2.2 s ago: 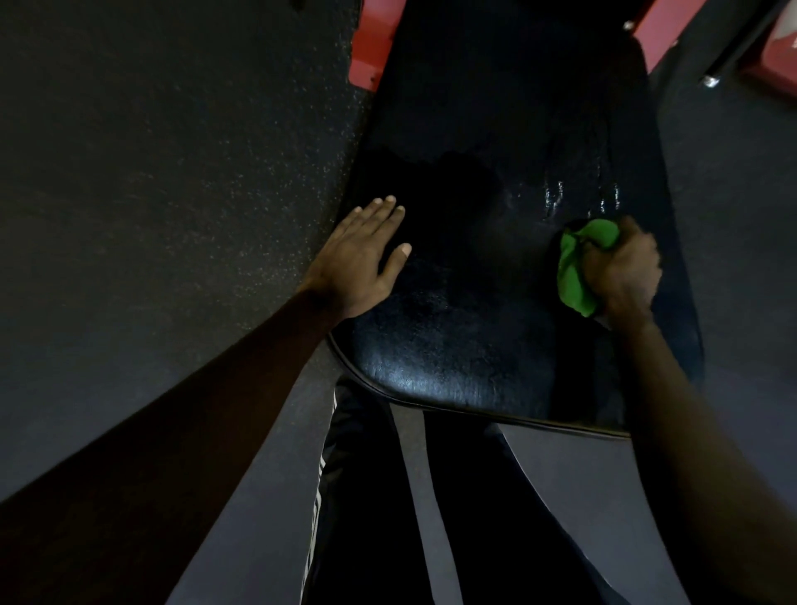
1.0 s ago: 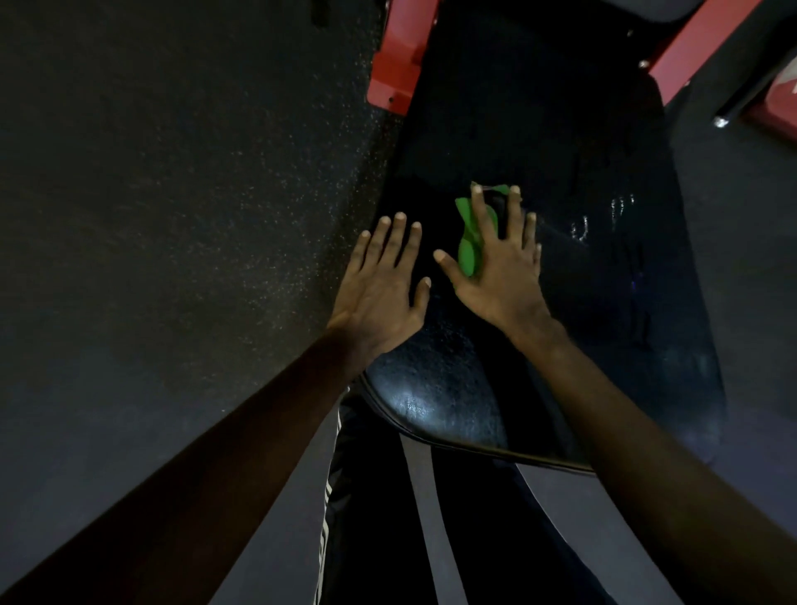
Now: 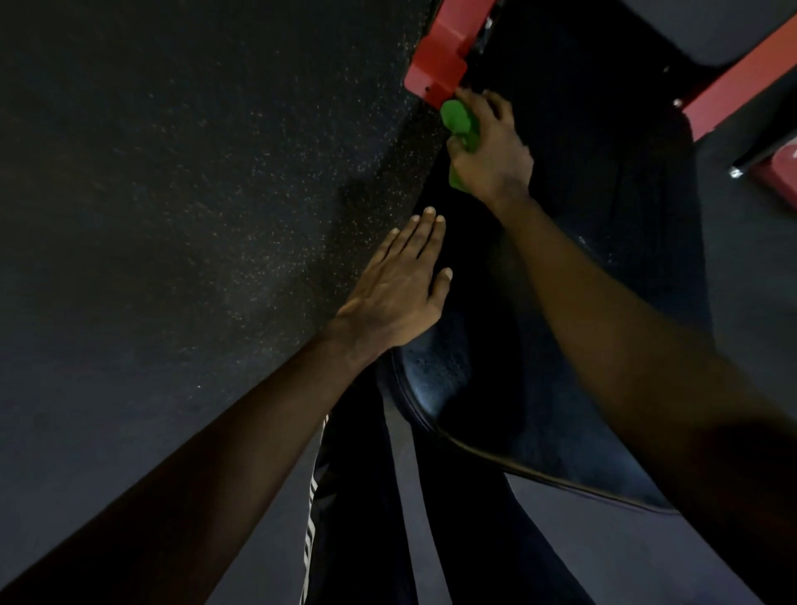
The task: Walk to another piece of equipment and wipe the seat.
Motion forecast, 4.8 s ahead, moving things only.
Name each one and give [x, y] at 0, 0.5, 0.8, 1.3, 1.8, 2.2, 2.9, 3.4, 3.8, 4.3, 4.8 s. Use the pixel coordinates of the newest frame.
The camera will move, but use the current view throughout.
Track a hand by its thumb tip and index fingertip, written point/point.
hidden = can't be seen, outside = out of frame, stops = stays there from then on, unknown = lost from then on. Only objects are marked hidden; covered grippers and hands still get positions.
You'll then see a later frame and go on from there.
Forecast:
green cleaning cloth: [463, 140] [472, 171] [461, 182] [438, 163] [435, 156] [418, 197] [459, 174] [500, 229] [529, 154] [562, 196] [587, 270]
left hand: [444, 267]/[434, 214] [442, 272]/[432, 218] [438, 270]/[432, 217] [435, 268]/[430, 217] [416, 296]/[424, 240] [418, 295]/[423, 240] [417, 283]/[429, 237] [439, 223]/[447, 197] [479, 213]/[478, 174] [512, 211]/[500, 177] [519, 211]/[505, 175]
right hand: [452, 142]/[462, 92] [456, 166]/[464, 115] [452, 181]/[443, 131] [424, 168]/[414, 136] [416, 159]/[404, 132] [406, 196]/[383, 170] [454, 163]/[449, 119] [498, 227]/[500, 175] [530, 159]/[540, 121] [566, 188]/[580, 156] [589, 273]/[598, 224]

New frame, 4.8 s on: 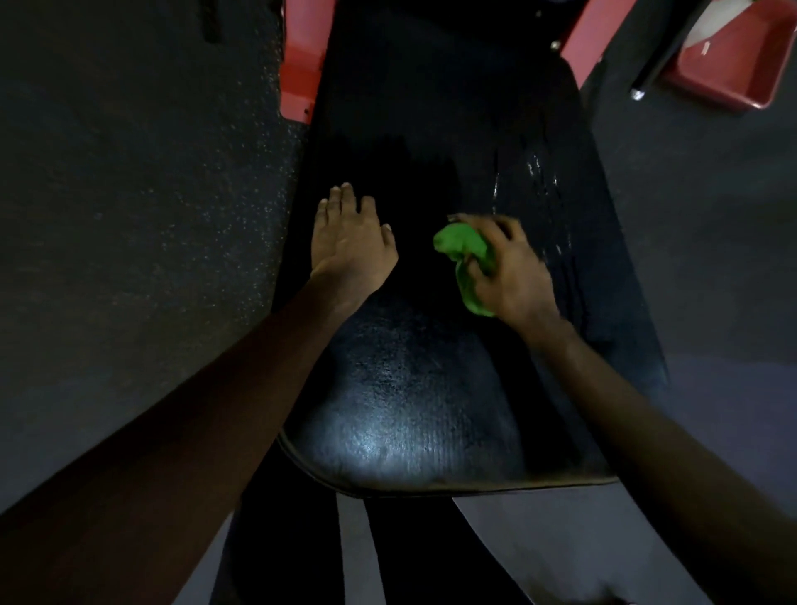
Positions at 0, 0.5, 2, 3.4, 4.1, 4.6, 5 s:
green cleaning cloth: [468, 262] [472, 247] [560, 217] [608, 241] [611, 228] [604, 236] [649, 315]
left hand: [381, 225]/[360, 192] [424, 244]/[407, 206] [494, 260]/[468, 222] [575, 286]/[557, 242] [594, 295]/[567, 252] [595, 290]/[566, 250] [605, 278]/[569, 253]
right hand: [471, 264]/[463, 214] [471, 257]/[467, 207] [552, 236]/[553, 196] [598, 262]/[604, 220] [606, 245]/[610, 208] [601, 248]/[598, 211] [643, 329]/[638, 283]

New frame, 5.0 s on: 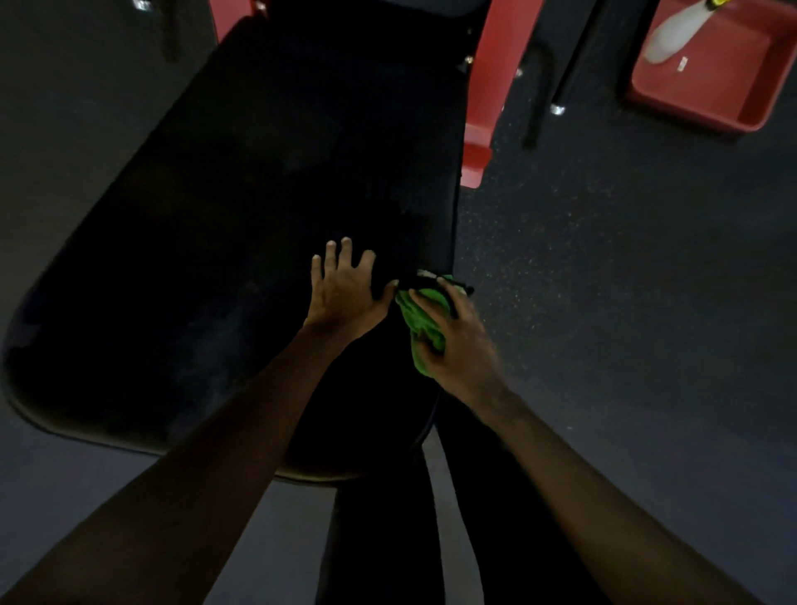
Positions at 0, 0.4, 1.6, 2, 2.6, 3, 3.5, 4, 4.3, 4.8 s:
green cleaning cloth: [426, 324] [415, 225] [397, 202] [394, 281] [341, 213] [312, 192] [304, 235] [247, 184] [227, 181] [200, 209]
left hand: [392, 282]/[371, 255] [391, 283]/[363, 246] [364, 263]/[333, 233] [337, 230]/[299, 207] [287, 231]/[250, 206] [274, 234]/[236, 212] [224, 218]/[184, 204] [209, 207]/[170, 194] [180, 211]/[142, 193] [143, 210]/[110, 191]
right hand: [419, 339]/[416, 289] [414, 238]/[410, 198] [393, 210]/[391, 175] [395, 297]/[367, 255] [343, 227]/[320, 191] [309, 203]/[290, 170] [300, 240]/[266, 212] [250, 196]/[215, 171] [222, 187]/[193, 162] [203, 220]/[166, 199]

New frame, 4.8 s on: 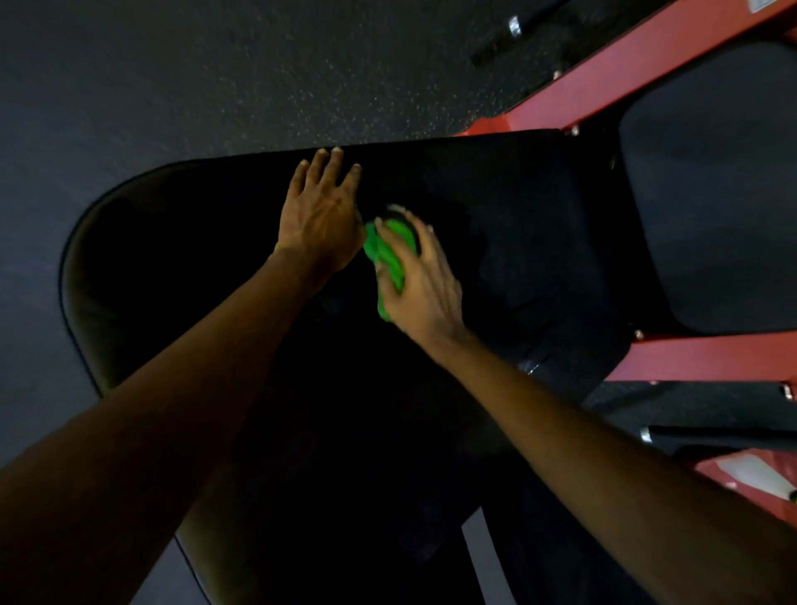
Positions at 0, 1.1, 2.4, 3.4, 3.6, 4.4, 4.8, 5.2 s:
green cleaning cloth: [391, 259] [395, 241] [420, 227] [420, 185] [431, 167] [435, 170] [438, 172] [458, 159]
left hand: [353, 206]/[349, 159] [348, 197]/[344, 145] [381, 179]/[363, 133] [387, 180]/[377, 139] stops
right hand: [382, 268]/[379, 222] [386, 257]/[389, 208] [414, 233]/[418, 188] [414, 192]/[418, 149] [425, 174]/[429, 134] [427, 177]/[435, 136] [426, 178]/[438, 138] [450, 163]/[463, 133]

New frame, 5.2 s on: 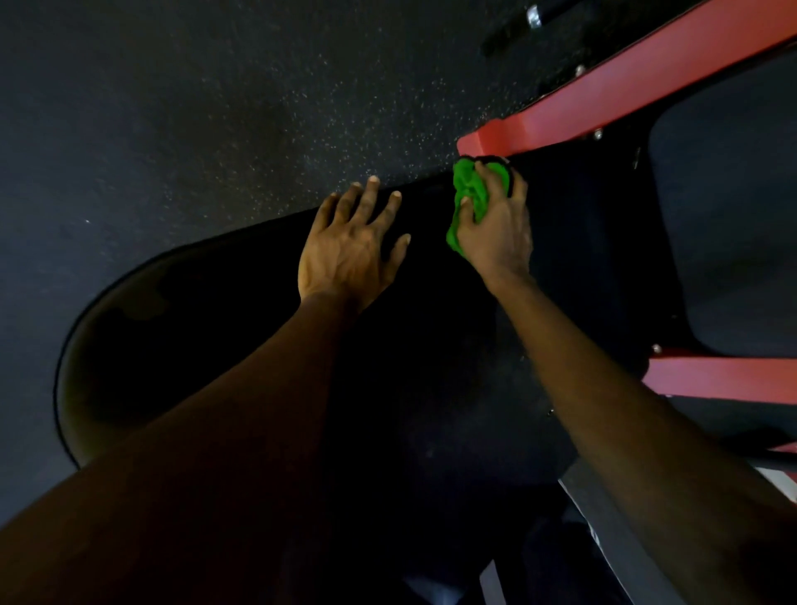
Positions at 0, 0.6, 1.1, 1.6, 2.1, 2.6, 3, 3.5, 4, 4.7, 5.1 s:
green cleaning cloth: [474, 198] [501, 202] [456, 260] [473, 279] [512, 225] [524, 196] [508, 208] [491, 242] [516, 212] [509, 295] [570, 260]
left hand: [403, 233]/[389, 188] [402, 235]/[389, 190] [403, 236]/[389, 191] [444, 206]/[449, 168] [462, 224]/[459, 173] [463, 225]/[458, 179] [464, 224]/[460, 178] [462, 224]/[458, 180] [461, 223]/[458, 178] [463, 226]/[462, 179] [481, 236]/[490, 198]
right hand: [466, 204]/[480, 168] [490, 206]/[509, 171] [456, 259]/[462, 210] [466, 286]/[474, 239] [498, 234]/[517, 195] [515, 198]/[533, 162] [502, 214]/[512, 169] [488, 246]/[496, 198] [506, 218]/[521, 177] [500, 309]/[512, 263] [555, 267]/[577, 237]

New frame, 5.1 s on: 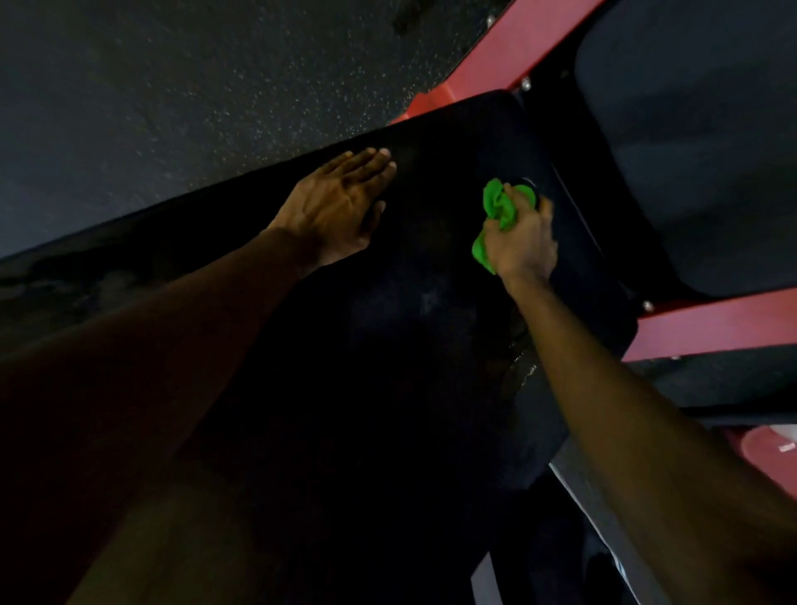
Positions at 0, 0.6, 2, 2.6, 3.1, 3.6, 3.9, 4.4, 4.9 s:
green cleaning cloth: [502, 216] [444, 276] [489, 320] [491, 327] [494, 236] [495, 188] [453, 216] [448, 168] [445, 154]
left hand: [382, 203]/[386, 160] [409, 220]/[403, 171] [442, 260]/[434, 205] [447, 261]/[435, 204] [436, 225]/[414, 159] [420, 203]/[389, 129] [418, 202]/[386, 129] [421, 195]/[390, 126] [420, 192]/[389, 129]
right hand: [487, 227]/[506, 189] [434, 281]/[443, 234] [474, 334]/[490, 289] [478, 337]/[493, 293] [485, 240]/[502, 202] [484, 190]/[499, 157] [441, 213]/[448, 174] [447, 158]/[450, 123] [441, 152]/[438, 115]

